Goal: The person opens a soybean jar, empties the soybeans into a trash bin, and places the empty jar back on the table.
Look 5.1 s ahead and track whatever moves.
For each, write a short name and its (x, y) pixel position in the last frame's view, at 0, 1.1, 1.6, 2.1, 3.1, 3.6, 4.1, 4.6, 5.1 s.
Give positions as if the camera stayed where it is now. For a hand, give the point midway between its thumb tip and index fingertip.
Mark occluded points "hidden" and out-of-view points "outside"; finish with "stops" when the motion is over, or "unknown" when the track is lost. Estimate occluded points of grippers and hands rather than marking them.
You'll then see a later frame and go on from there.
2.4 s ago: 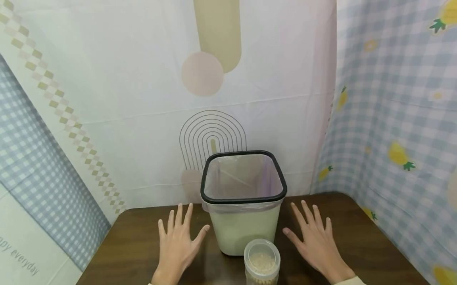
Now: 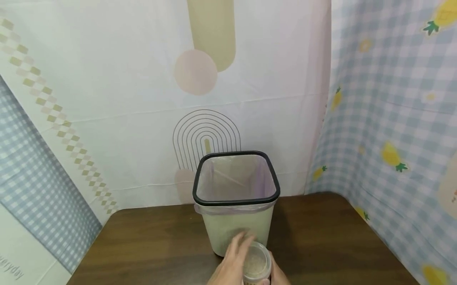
round clear plastic lid: (256, 260) (255, 263) (247, 249) (204, 248) (193, 277) stops
left hand: (265, 255) (265, 263) (255, 247) (212, 245) (194, 276) (191, 224) (191, 184) (200, 179) (200, 179)

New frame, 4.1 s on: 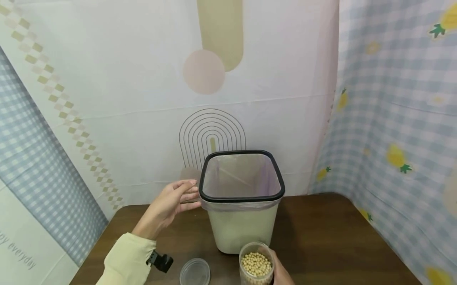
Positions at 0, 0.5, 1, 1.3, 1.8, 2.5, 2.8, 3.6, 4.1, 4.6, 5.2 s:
clear plastic jar: (256, 268) (255, 268) (256, 269) (256, 268) (255, 268) (271, 261) (293, 249) (309, 185) (303, 173) (300, 167) (298, 163)
left hand: (197, 181) (206, 177) stops
right hand: (260, 263) (259, 263) (257, 263) (261, 258) (256, 258) (269, 254) (289, 236) (300, 170) (290, 165) (286, 162) (285, 163)

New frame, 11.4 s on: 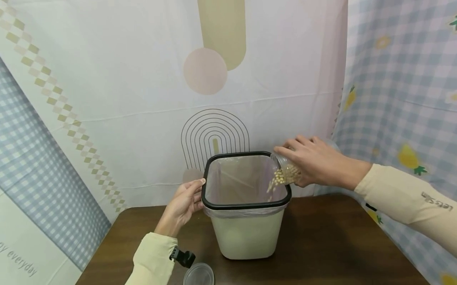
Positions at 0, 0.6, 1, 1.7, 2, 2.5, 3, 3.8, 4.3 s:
clear plastic jar: (304, 162) (303, 161) (304, 161) (303, 161) (303, 161) (303, 160) (302, 161) (300, 159) (293, 157)
right hand: (286, 168) (285, 168) (286, 168) (285, 168) (285, 167) (284, 166) (284, 167) (283, 171) (279, 161)

